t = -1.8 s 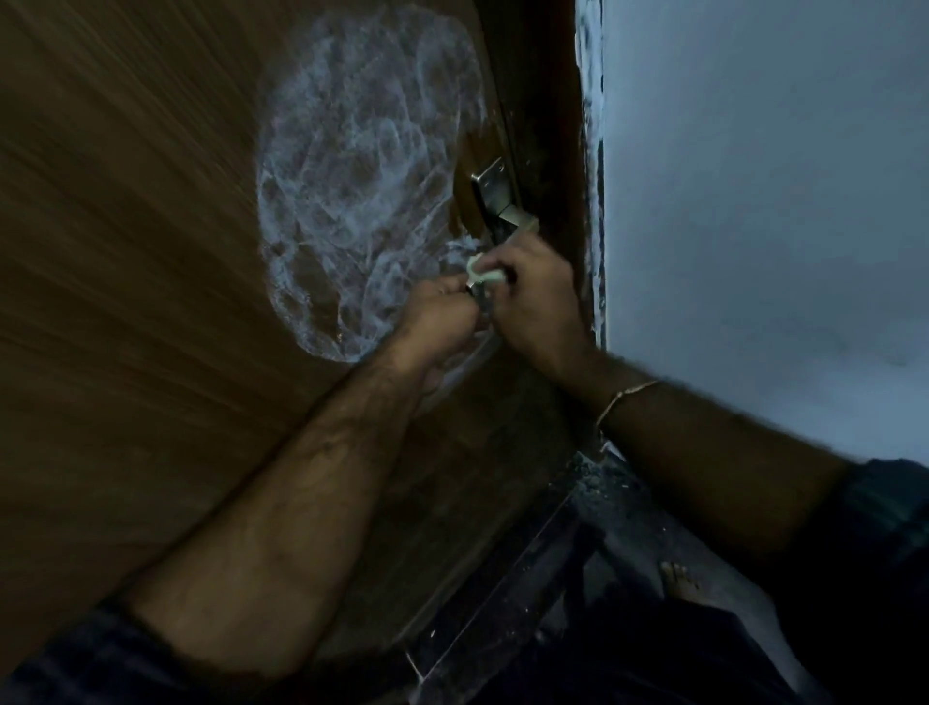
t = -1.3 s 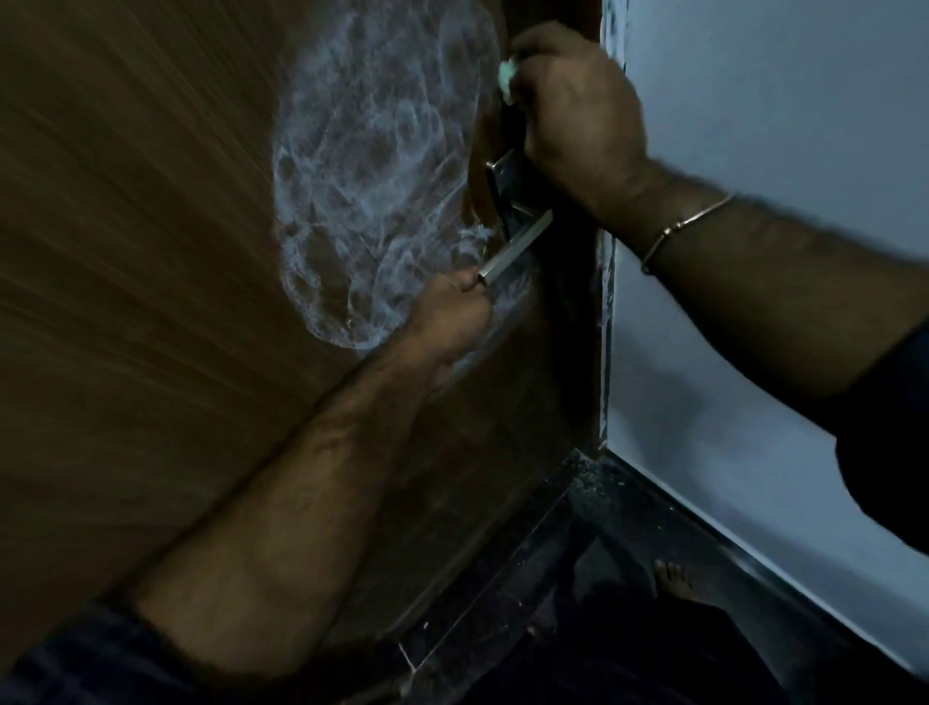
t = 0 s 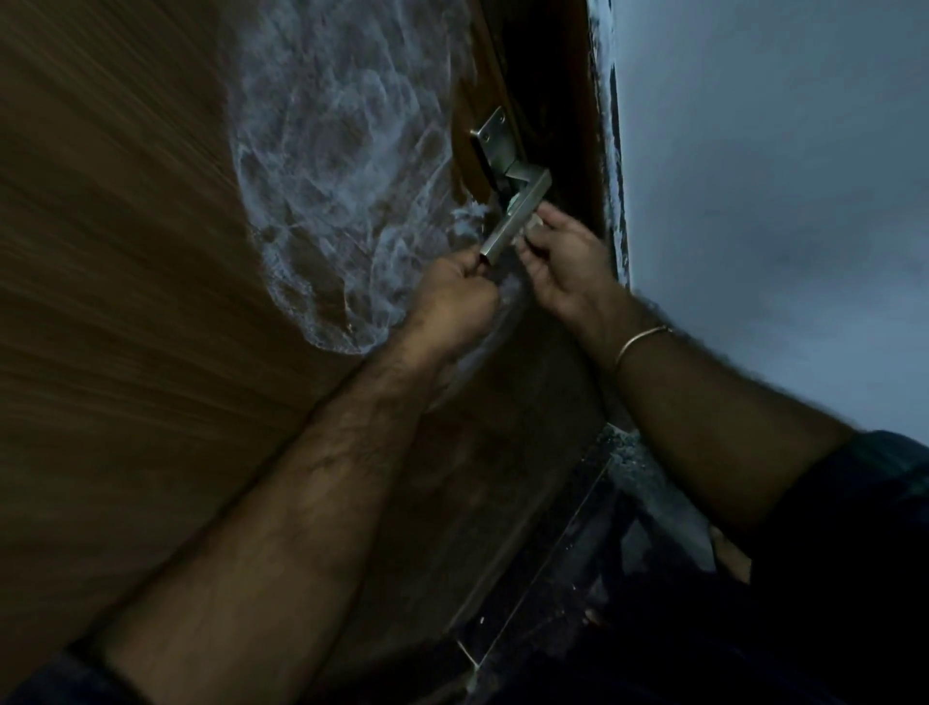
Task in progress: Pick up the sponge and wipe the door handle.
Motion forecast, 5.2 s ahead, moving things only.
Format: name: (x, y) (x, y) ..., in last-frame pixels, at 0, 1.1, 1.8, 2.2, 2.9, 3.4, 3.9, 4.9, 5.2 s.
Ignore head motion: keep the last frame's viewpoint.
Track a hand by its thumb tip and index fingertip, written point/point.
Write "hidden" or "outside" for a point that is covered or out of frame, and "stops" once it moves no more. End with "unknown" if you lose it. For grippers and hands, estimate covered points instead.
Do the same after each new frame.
small light green cleaning cloth: (525, 218) (539, 215) (510, 244) (493, 226) (560, 226) (496, 198) (500, 192) (489, 160) (526, 147)
left hand: (499, 296)/(522, 256) (493, 305)/(503, 241) (490, 307)/(511, 245) (513, 284)/(516, 252) (502, 291)/(481, 235) (487, 202)/(478, 193) (473, 192)/(487, 180) (435, 113)/(463, 124) (460, 190)/(443, 158)
right hand: (523, 236)/(524, 211) (544, 230)/(542, 239) (519, 257)/(510, 249) (506, 253)/(484, 228) (575, 228)/(563, 229) (505, 211)/(498, 191) (516, 185)/(514, 160) (504, 110)/(500, 132) (575, 48)/(533, 68)

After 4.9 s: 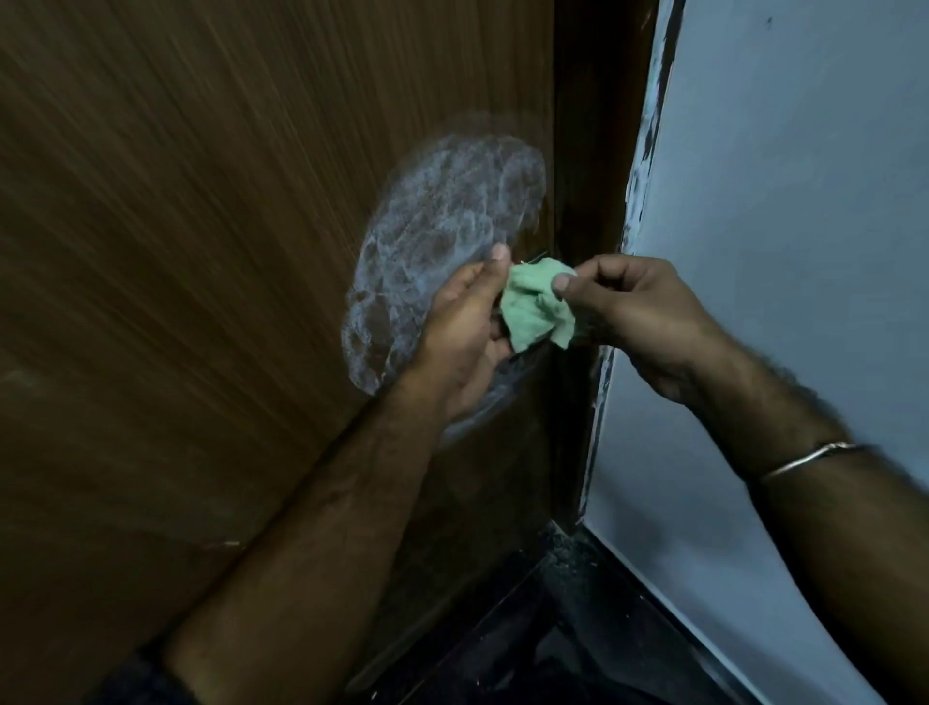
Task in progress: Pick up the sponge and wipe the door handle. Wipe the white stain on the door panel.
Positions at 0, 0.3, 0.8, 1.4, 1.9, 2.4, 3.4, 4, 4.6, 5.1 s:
small light green cleaning cloth: (537, 304) (563, 302) (563, 298) (558, 306) (547, 279) (537, 302) (552, 201) (539, 201) (539, 158) (481, 161)
left hand: (510, 262)/(525, 272) (509, 313)/(504, 288) (526, 309)/(514, 275) (530, 327)/(536, 307) (524, 326)/(543, 284) (524, 304)/(521, 284) (522, 198)/(539, 180) (434, 128)/(437, 85) (403, 137)/(425, 81) (401, 140)/(410, 96)
right hand: (558, 281)/(551, 292) (612, 256)/(582, 258) (606, 276)/(610, 236) (590, 287)/(586, 281) (577, 239)/(572, 224) (577, 308)/(581, 288) (551, 213)/(551, 207) (543, 207)/(548, 189) (550, 171)/(548, 148) (497, 185)/(488, 158)

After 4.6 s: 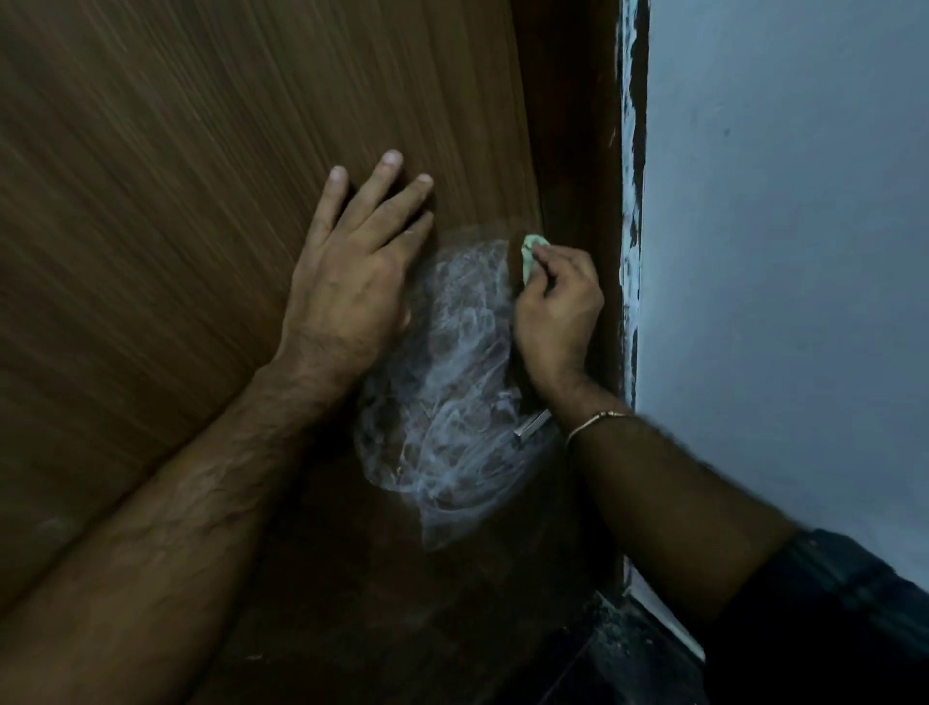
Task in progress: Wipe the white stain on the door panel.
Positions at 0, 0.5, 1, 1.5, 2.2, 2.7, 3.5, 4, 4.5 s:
small light green cleaning cloth: (531, 254) (475, 266) (483, 260) (430, 250) (424, 278) (486, 299) (382, 306) (415, 353) (423, 357)
left hand: (397, 263)/(415, 210) (395, 268)/(403, 224) (377, 289)/(385, 240) (367, 300)/(379, 251) (327, 335)/(343, 281) (319, 343)/(333, 291) (325, 372)/(314, 309) (323, 393)/(307, 331) (325, 405)/(306, 337)
right hand: (542, 265)/(539, 244) (492, 286)/(481, 263) (496, 275)/(486, 253) (444, 264)/(435, 243) (439, 289)/(432, 270) (500, 308)/(489, 292) (406, 316)/(395, 300) (425, 351)/(416, 338) (441, 364)/(427, 353)

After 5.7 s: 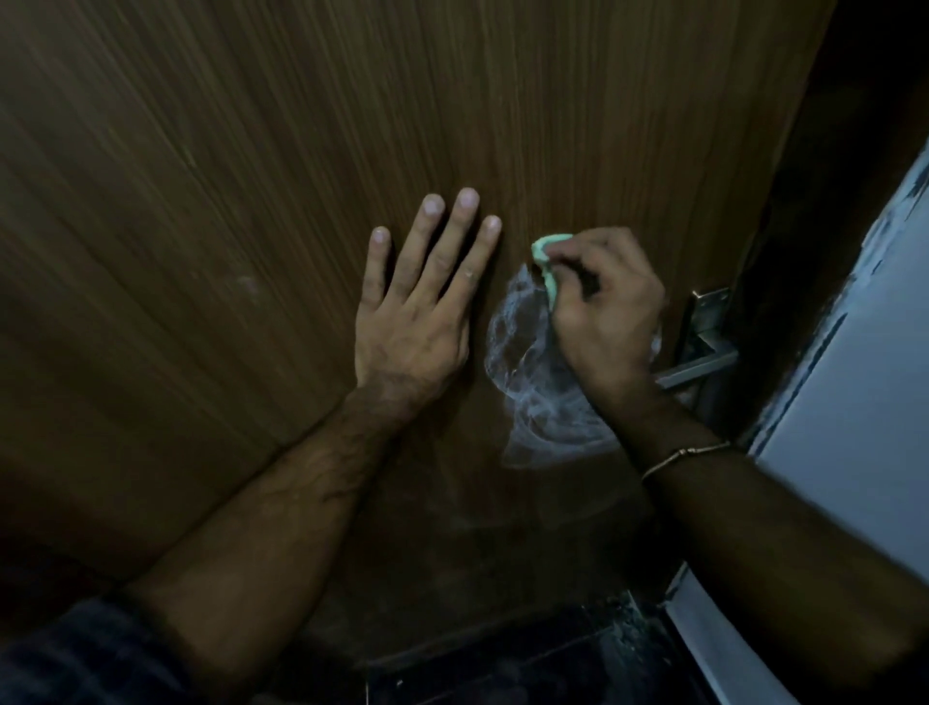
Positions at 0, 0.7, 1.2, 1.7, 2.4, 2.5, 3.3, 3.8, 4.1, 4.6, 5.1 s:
small light green cleaning cloth: (546, 262) (522, 248) (509, 279) (506, 310) (493, 369) (493, 356) (527, 387) (513, 410) (512, 419) (569, 398) (599, 387)
left hand: (475, 280)/(478, 212) (484, 324)/(470, 262) (477, 363)/(465, 311) (468, 383)/(459, 338) (475, 399)/(464, 360) (476, 398)/(465, 362) (480, 411)/(469, 366) (495, 419)/(481, 370) (497, 426)/(482, 371) (495, 416)/(485, 372) (492, 413)/(487, 374)
right hand: (573, 256)/(560, 241) (544, 265)/(525, 251) (528, 293)/(511, 279) (516, 326)/(505, 302) (502, 382)/(495, 362) (500, 370)/(493, 349) (536, 402)/(531, 382) (522, 425)/(517, 404) (523, 437)/(517, 413) (580, 414)/(571, 396) (612, 402)/(603, 385)

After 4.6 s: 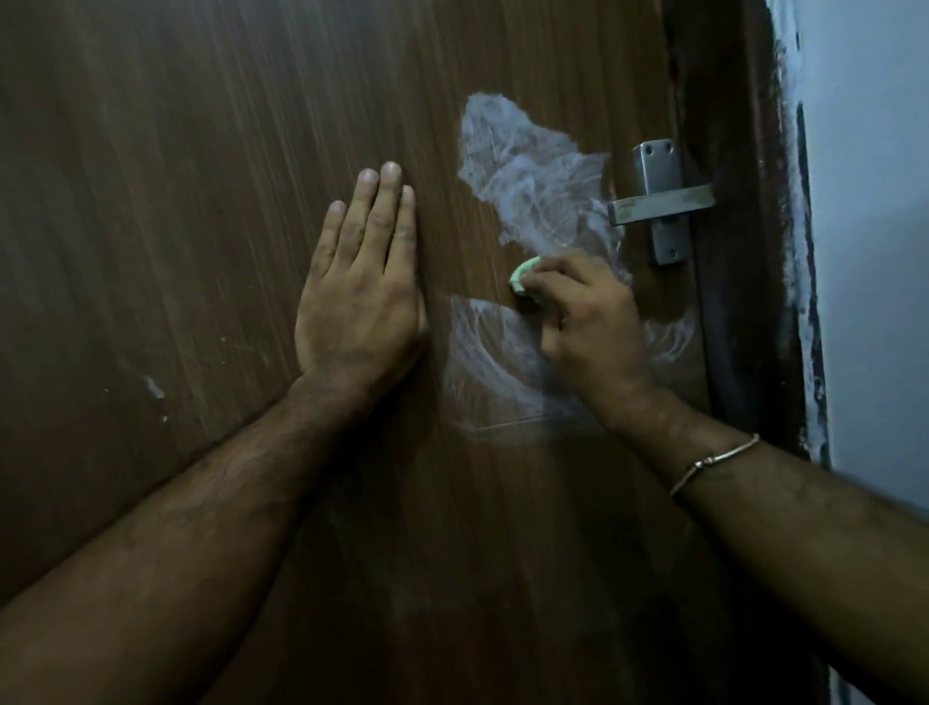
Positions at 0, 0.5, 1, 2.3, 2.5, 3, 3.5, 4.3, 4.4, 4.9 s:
small light green cleaning cloth: (523, 275) (561, 267) (592, 286) (464, 353) (482, 346) (524, 408) (475, 411) (559, 370) (589, 338) (622, 403)
left hand: (415, 257)/(398, 185) (412, 260)/(399, 185) (427, 278)/(412, 209) (435, 304)/(421, 237) (434, 312)/(424, 239) (420, 326)/(427, 250) (424, 328)/(428, 250) (439, 333)/(436, 255) stops
right hand: (542, 293)/(527, 280) (583, 285)/(566, 266) (614, 310)/(596, 288) (471, 425)/(458, 366) (483, 410)/(477, 351) (533, 473)/(523, 414) (473, 481)/(469, 418) (561, 426)/(559, 370) (578, 388)/(585, 338) (615, 455)/(619, 402)

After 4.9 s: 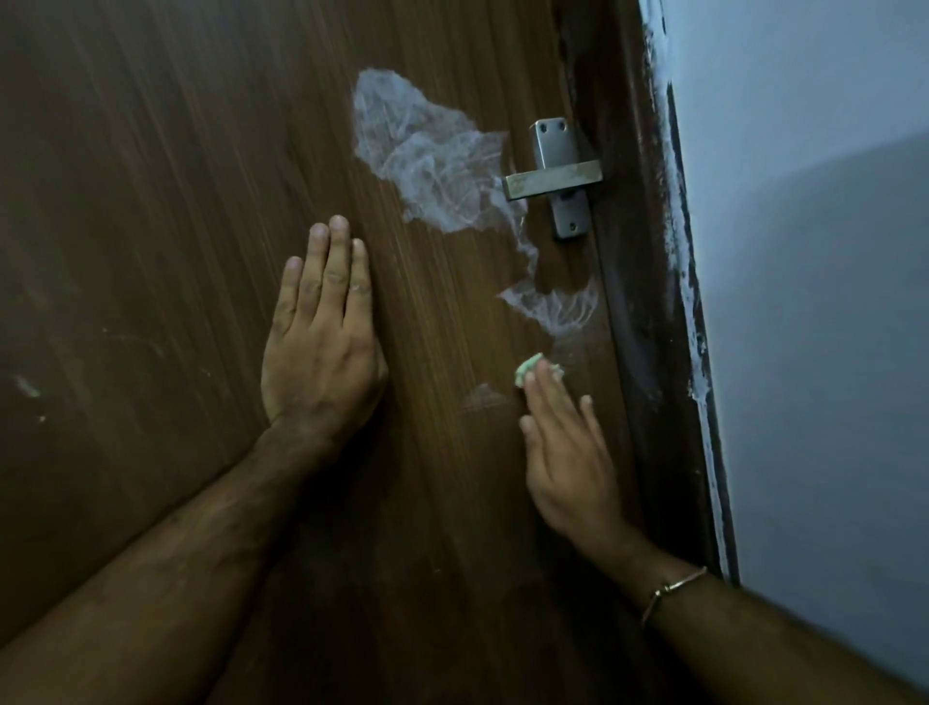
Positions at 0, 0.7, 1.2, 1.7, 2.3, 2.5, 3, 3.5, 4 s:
small light green cleaning cloth: (534, 369) (552, 352) (592, 293) (559, 299) (501, 270) (515, 239) (482, 209) (490, 180) (429, 201)
right hand: (530, 418)/(533, 369) (537, 398)/(549, 351) (574, 322)/(592, 290) (544, 336)/(557, 295) (497, 317)/(506, 266) (499, 285)/(517, 232) (469, 257)/(484, 205) (467, 237)/(502, 178) (417, 264)/(430, 202)

